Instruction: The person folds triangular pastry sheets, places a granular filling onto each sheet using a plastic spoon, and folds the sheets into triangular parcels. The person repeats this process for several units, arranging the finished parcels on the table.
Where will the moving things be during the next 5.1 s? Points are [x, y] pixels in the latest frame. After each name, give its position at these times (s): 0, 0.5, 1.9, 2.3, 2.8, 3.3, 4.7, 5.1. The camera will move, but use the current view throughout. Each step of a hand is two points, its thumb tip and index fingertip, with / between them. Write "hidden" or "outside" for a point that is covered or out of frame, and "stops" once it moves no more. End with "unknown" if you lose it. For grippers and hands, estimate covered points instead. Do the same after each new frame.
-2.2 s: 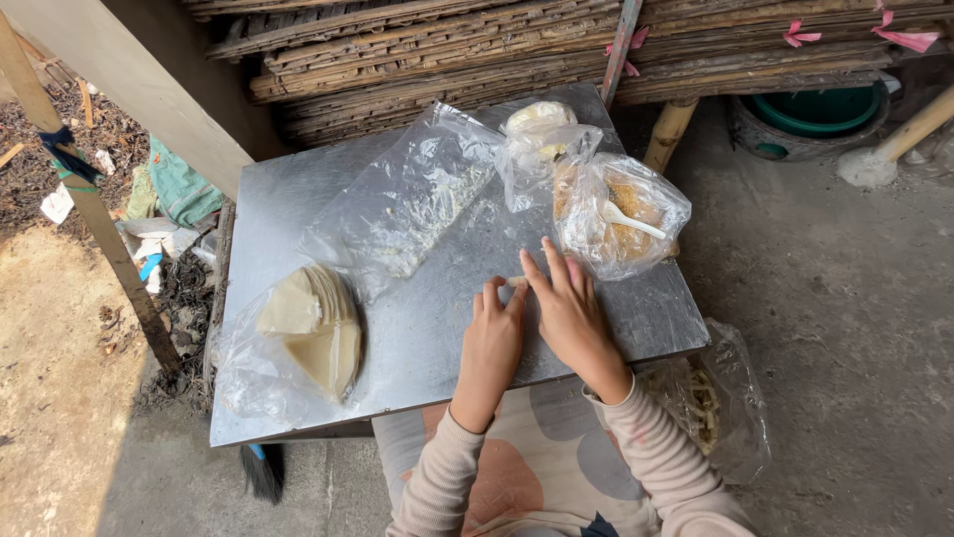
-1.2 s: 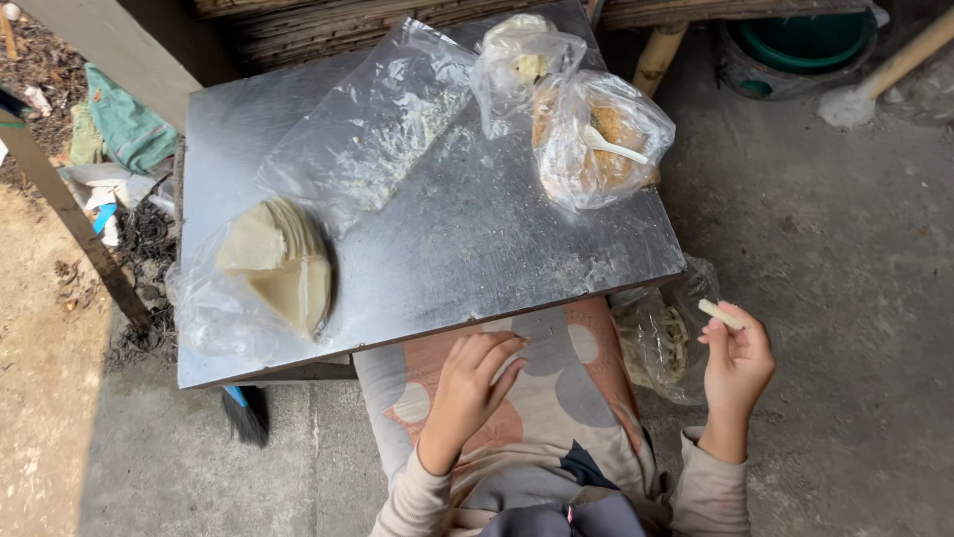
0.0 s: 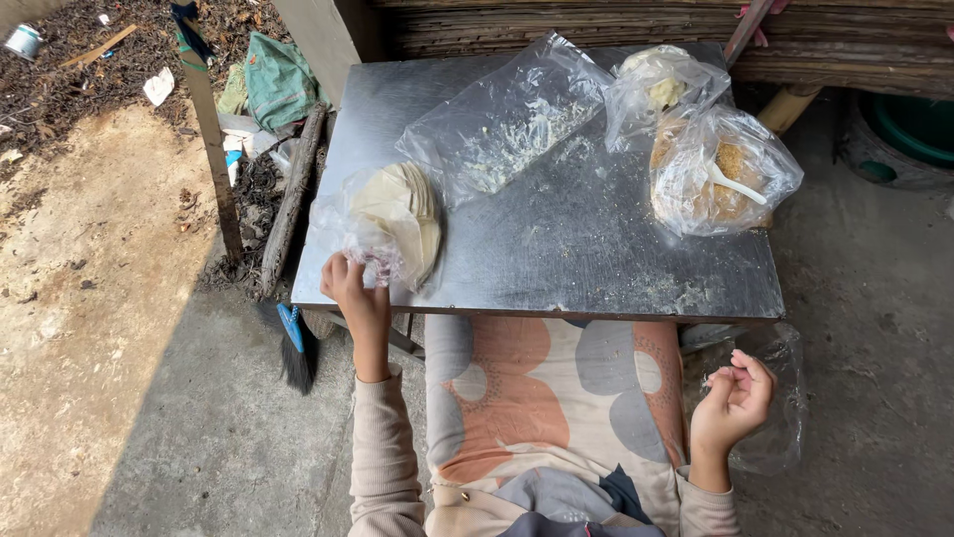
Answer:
clear bag with thick stack of pastry sheets: [388, 216] [374, 222] [386, 230] [394, 214] [395, 221] [384, 221] [378, 220] [370, 230]
thin stack of triangular pastry sheets: [419, 254] [419, 254] [428, 267] [444, 248] [407, 257] [314, 285] [599, 345] [607, 353]
left hand: [379, 276]/[368, 258] [290, 299]/[290, 288] [394, 276]/[383, 244] [402, 262]/[401, 251] [386, 273]/[381, 261] [299, 310]/[301, 293] [370, 287]/[314, 239] [341, 245]/[335, 235]
right hand: [729, 370]/[739, 354] [723, 365]/[729, 349] [744, 339]/[749, 325] [744, 342]/[751, 325] [733, 338]/[739, 321] [719, 324]/[721, 309] [609, 347]/[603, 337] [616, 353]/[610, 344]

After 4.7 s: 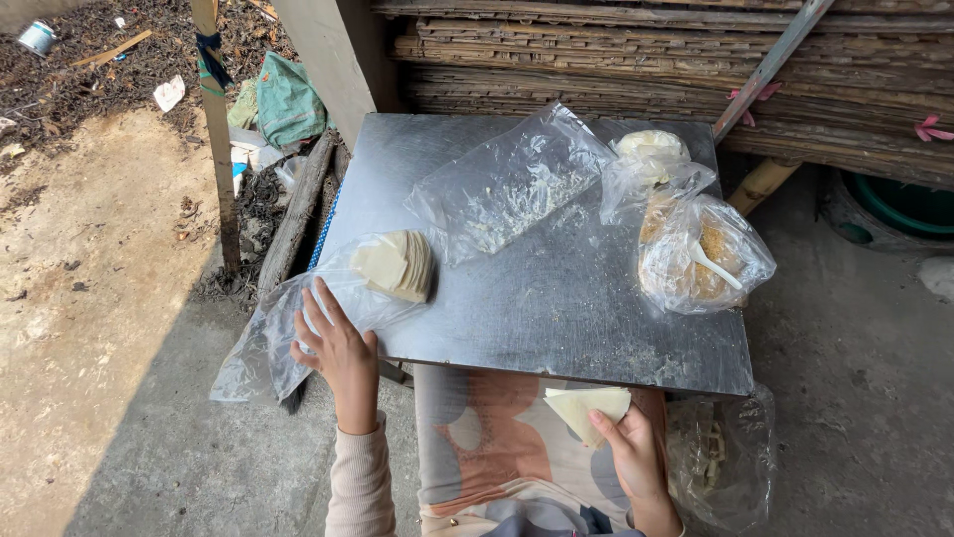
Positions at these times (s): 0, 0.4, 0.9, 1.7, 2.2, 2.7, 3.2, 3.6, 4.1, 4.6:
clear bag with thick stack of pastry sheets: [380, 274] [369, 277] [378, 301] [386, 285] stops
thin stack of triangular pastry sheets: [587, 410] [595, 419] [597, 420] [533, 376] [460, 316] [463, 294] stops
triangular pastry sheet: hidden hidden hidden hidden hidden hidden [501, 346] [533, 366] [547, 346] [556, 332]
left hand: [365, 337]/[314, 289] [338, 289]/[333, 278] [333, 312]/[314, 290] [520, 386]/[523, 369] [452, 323]/[425, 287] [464, 329]/[457, 320] [498, 344]/[495, 342] [519, 339]/[527, 343] [533, 350]/[535, 348] [536, 332]/[534, 328]
right hand: [597, 414]/[592, 401] [603, 420]/[598, 409] [605, 424]/[599, 415] [539, 400]/[551, 359] [555, 359]/[552, 316] [547, 364]/[538, 335] [518, 347]/[514, 318] [543, 353]/[536, 331] [558, 342]/[546, 294] [565, 316]/[562, 303]

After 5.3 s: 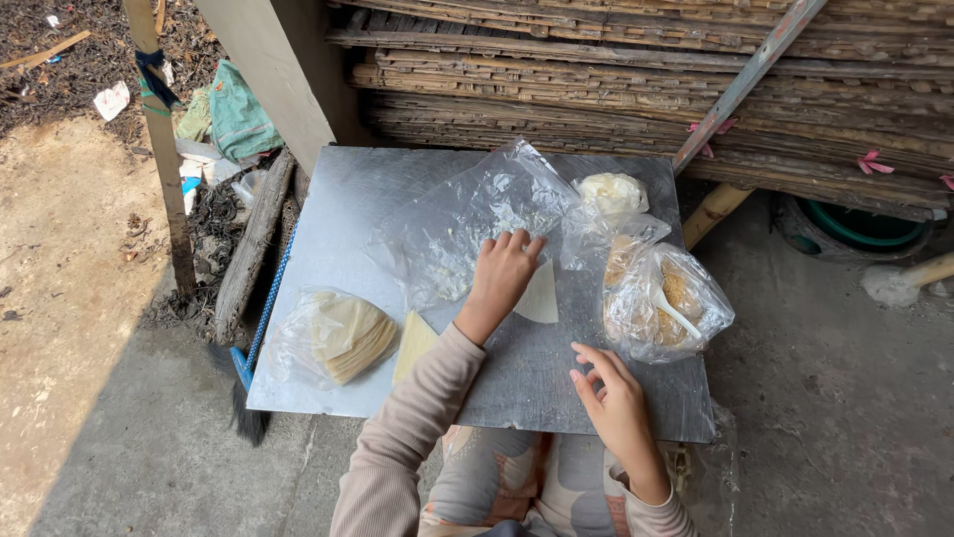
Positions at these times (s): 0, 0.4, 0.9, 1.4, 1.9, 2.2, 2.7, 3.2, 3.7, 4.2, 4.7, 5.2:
flat clear plastic bag with white crumbs: [470, 221] [481, 223] [417, 180] [406, 175] stops
triangular pastry sheet: [540, 298] [540, 298] [540, 298] [540, 298] [540, 298] [540, 298] [540, 298] [540, 298] [532, 292] [532, 295] [522, 290] [522, 290]
triangular pastry sheet: hidden hidden hidden hidden hidden hidden [474, 357] [567, 302] [567, 339] [556, 334] [525, 308] [526, 313]
left hand: [530, 262]/[537, 244] [425, 296]/[428, 282] [350, 217]/[351, 221] [424, 330]/[417, 298] [419, 384]/[415, 361] [414, 375]/[415, 363] [469, 356]/[464, 347] [515, 299]/[514, 294] [521, 310]/[519, 299] [511, 313]/[515, 296] [424, 386]/[423, 364] [421, 377]/[416, 372]
right hand: [572, 376]/[575, 346] [585, 400]/[583, 379] [587, 397]/[584, 375] [587, 398]/[583, 380] [533, 402]/[523, 389] [481, 399]/[473, 387] [489, 353]/[490, 344] [584, 310]/[580, 308] [586, 351]/[587, 328] [563, 351]/[566, 342] [525, 323]/[529, 323] [508, 351]/[513, 332]

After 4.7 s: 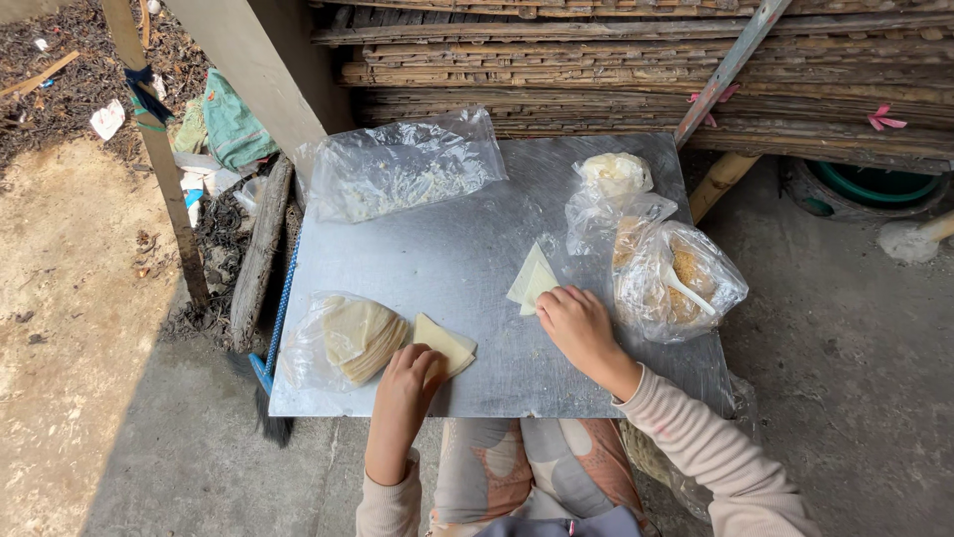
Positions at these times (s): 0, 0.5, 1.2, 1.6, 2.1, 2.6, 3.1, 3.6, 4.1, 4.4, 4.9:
triangular pastry sheet: hidden hidden hidden [452, 350] [510, 389] [544, 318] stops
left hand: [441, 376]/[438, 355] [438, 368]/[432, 363] [431, 364]/[426, 363] [449, 363]/[434, 341] [506, 397]/[505, 388] [535, 325]/[527, 305] [460, 375]/[455, 353] [423, 386]/[420, 366] [420, 378]/[418, 368] [419, 375]/[416, 368] [436, 366]/[425, 340]
right hand: [539, 306]/[543, 305] [524, 336]/[527, 316] [462, 356]/[461, 352] [461, 352]/[460, 344] [527, 390]/[513, 339] [563, 329]/[570, 301] [572, 331]/[586, 301] [456, 370]/[446, 360] [451, 369]/[446, 360] [449, 365]/[446, 358] [452, 350]/[455, 344]

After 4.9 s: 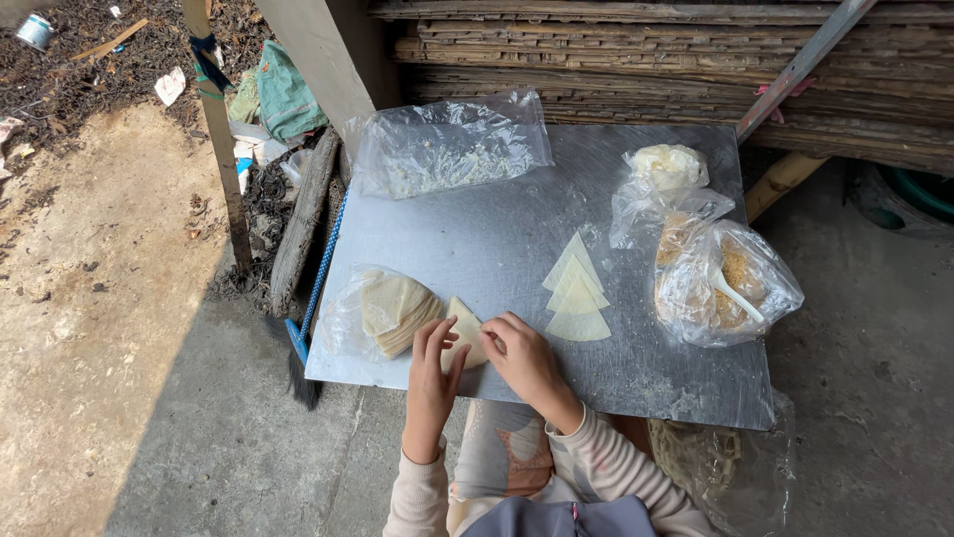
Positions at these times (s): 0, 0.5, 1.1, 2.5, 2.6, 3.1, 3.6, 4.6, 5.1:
small clear bag of pale paste: [665, 185] [665, 185] [665, 185] [665, 185] [665, 185] [665, 185] [678, 173] [503, 173] [469, 207]
triangular pastry sheet: [470, 339] [557, 379] [571, 343] stops
left hand: [468, 348]/[459, 321] [470, 364]/[469, 350] [458, 344]/[455, 339] [564, 379]/[566, 369] [565, 385]/[567, 375] [576, 408]/[571, 390] [643, 244]/[613, 197] [482, 182]/[468, 163] [465, 222]/[449, 209]
right hand: [484, 334]/[487, 328] [588, 378]/[607, 390] [590, 352]/[603, 348] [605, 383]/[597, 372] [609, 387]/[601, 372] [643, 376]/[627, 352] [700, 193]/[683, 178] [556, 217]/[516, 204] [495, 236]/[490, 218]

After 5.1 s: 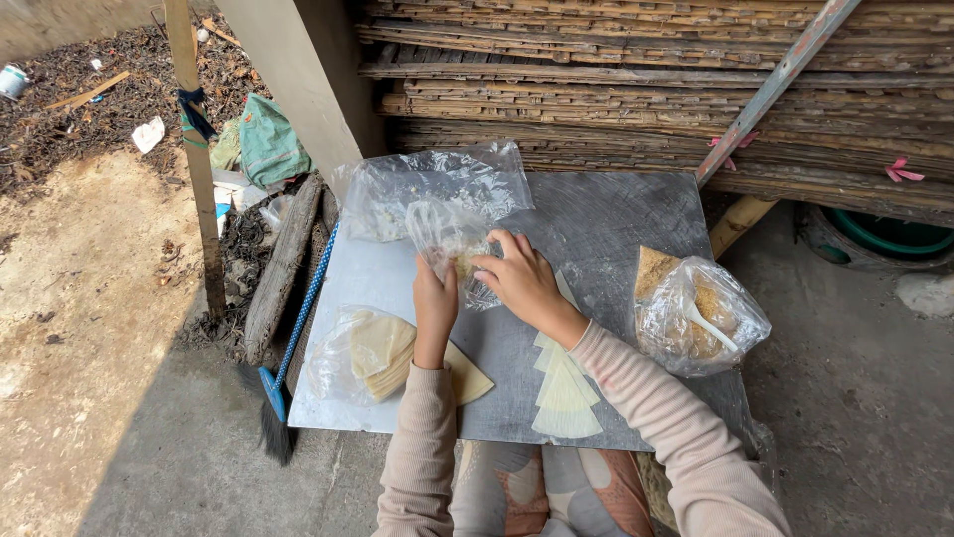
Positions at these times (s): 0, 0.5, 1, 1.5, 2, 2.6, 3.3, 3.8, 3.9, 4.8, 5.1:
left hand: [451, 262]/[436, 250] [449, 267]/[435, 256] [444, 271]/[438, 252] [446, 276]/[435, 255] [444, 274]/[436, 253] [441, 278]/[431, 271] [434, 278]/[423, 260] [433, 276]/[425, 256] [434, 276]/[427, 256] [577, 407]/[539, 353] [577, 408]/[536, 354]
right hand: [480, 275]/[475, 259] [475, 283]/[476, 263] [489, 278]/[483, 260] [489, 283]/[473, 264] [484, 298]/[463, 287] [479, 300]/[459, 279] [471, 295]/[464, 277] [481, 298]/[468, 292] [485, 288]/[471, 281] [600, 394]/[567, 367] [624, 376]/[574, 351]

